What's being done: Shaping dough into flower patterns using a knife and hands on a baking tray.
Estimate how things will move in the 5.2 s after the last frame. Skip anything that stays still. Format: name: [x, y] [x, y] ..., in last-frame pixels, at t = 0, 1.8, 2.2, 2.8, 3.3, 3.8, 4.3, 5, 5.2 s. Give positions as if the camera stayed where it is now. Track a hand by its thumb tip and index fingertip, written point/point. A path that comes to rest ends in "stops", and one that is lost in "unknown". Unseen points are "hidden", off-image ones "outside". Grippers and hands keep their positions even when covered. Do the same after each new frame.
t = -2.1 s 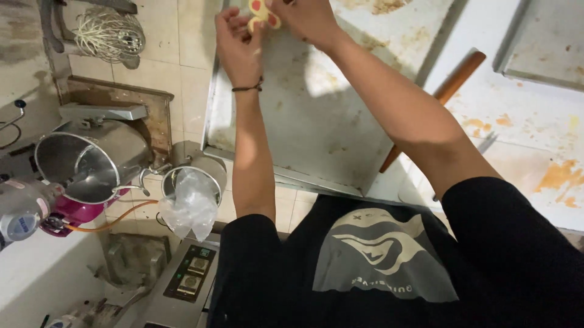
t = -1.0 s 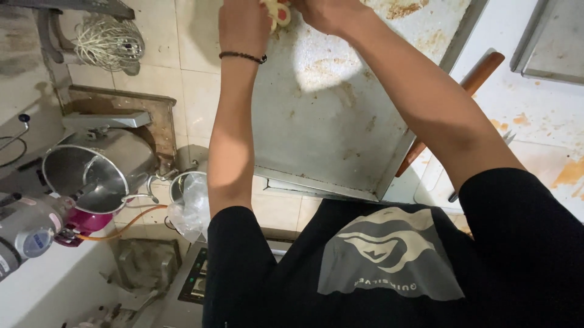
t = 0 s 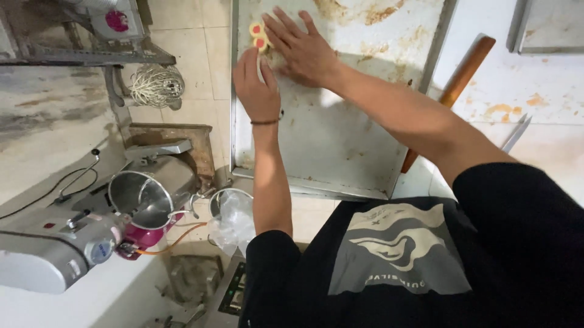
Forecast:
black-handled knife: [513, 138] outside outside outside outside outside outside outside outside
left hand: [261, 64]/[258, 52] [545, 222]/[537, 205] [532, 216]/[568, 206] [530, 214]/[575, 202] [517, 211]/[556, 198] [525, 202]/[564, 193] [523, 217]/[552, 205] [520, 215]/[558, 203] [508, 202]/[526, 187]
right hand: [270, 61]/[262, 22] outside unknown

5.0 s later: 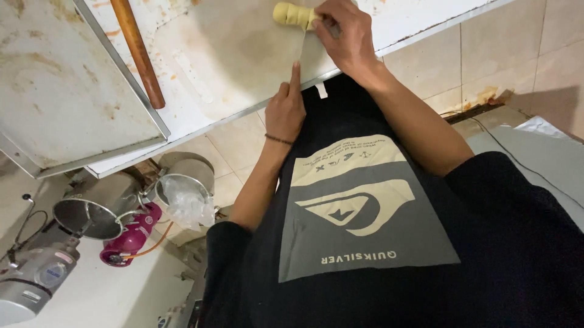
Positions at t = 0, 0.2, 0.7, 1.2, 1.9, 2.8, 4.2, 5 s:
black-handled knife: [300, 56] [259, 57] [244, 59] stops
sausage-filled dough piece: [297, 15] [300, 17] [311, 13] [298, 23] [271, 20] [228, 53] outside outside
left hand: [289, 94]/[295, 67] [265, 87]/[260, 64] [301, 19]/outside [267, 14]/[279, 26] [283, 31]/[272, 30] [229, 65]/[221, 59] outside outside
right hand: [317, 22]/[318, 14] [309, 36]/outside [312, 19]/[316, 14] [308, 9]/[292, 2] [276, 15]/[275, 3] [232, 40]/[224, 33] unknown

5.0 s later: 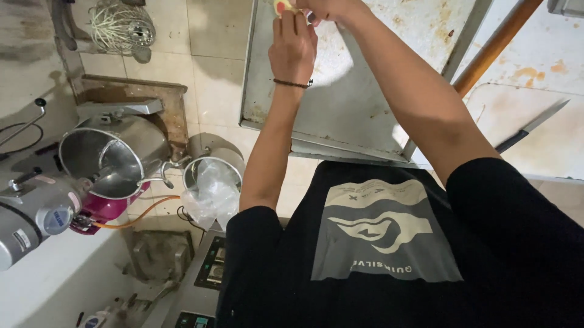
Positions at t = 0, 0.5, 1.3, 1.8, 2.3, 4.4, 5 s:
black-handled knife: [529, 128] [529, 128] [529, 128] [529, 128] [529, 128] [559, 153] [543, 180]
sausage-filled dough piece: [286, 8] [291, 14] [291, 20] [293, 16] [292, 17] [355, 48] [355, 48]
left hand: [303, 25]/[299, 18] [293, 36]/[290, 17] [276, 13]/outside [274, 13]/[277, 4] [288, 26]/[289, 21] [556, 167]/[554, 162] [536, 197]/[533, 188]

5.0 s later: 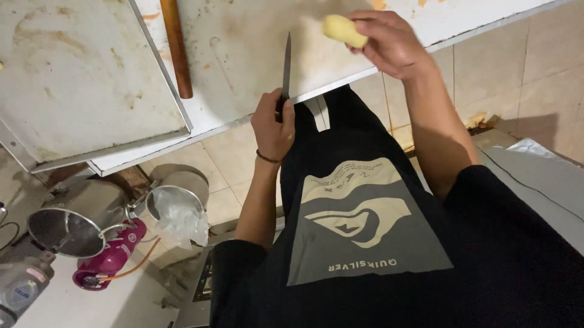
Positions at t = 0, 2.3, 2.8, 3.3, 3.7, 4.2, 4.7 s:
black-handled knife: [287, 77] [298, 50] [321, 44] [265, 24] [256, 30] stops
sausage-filled dough piece: [345, 31] hidden hidden [334, 8] [343, 13] outside [336, 3]
left hand: [289, 100]/[286, 92] [282, 77]/[296, 55] [311, 68]/[319, 47] [267, 52]/[268, 32] [321, 17]/outside outside [338, 24]/[327, 17]

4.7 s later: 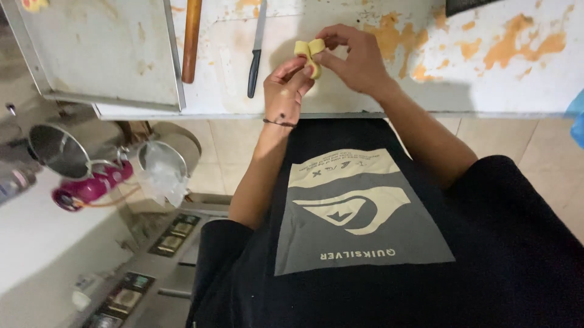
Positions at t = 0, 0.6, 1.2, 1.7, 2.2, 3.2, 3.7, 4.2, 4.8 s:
sausage-filled dough piece: [309, 55] [251, 64] [75, 68] [46, 54] [48, 53] [61, 52] [38, 55] [46, 57] [46, 57]
left hand: [310, 69]/[304, 60] [246, 73]/[233, 65] [60, 78]/[61, 77] [26, 57]/[25, 61] [27, 63]/[37, 65] [33, 47]/[42, 49] [14, 72]/[17, 69] [34, 7]/[28, 1] [13, 3]/outside
right hand: [316, 55]/[316, 40] [253, 61]/[251, 57] [67, 73]/[73, 65] [30, 44]/[32, 32] [33, 46]/[34, 50] [40, 55]/[44, 48] [32, 79]/[13, 48] unknown

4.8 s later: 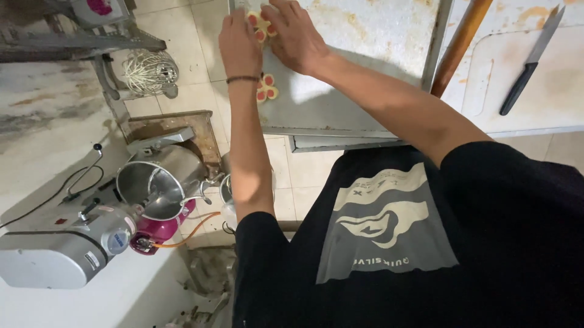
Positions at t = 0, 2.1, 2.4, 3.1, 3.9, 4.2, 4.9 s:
black-handled knife: [532, 62] [581, 74] outside outside outside outside outside
left hand: [247, 31]/[248, 21] [556, 100]/[540, 92] outside outside [551, 127]/[583, 112] [542, 126]/[574, 107] [541, 122]/[572, 105]

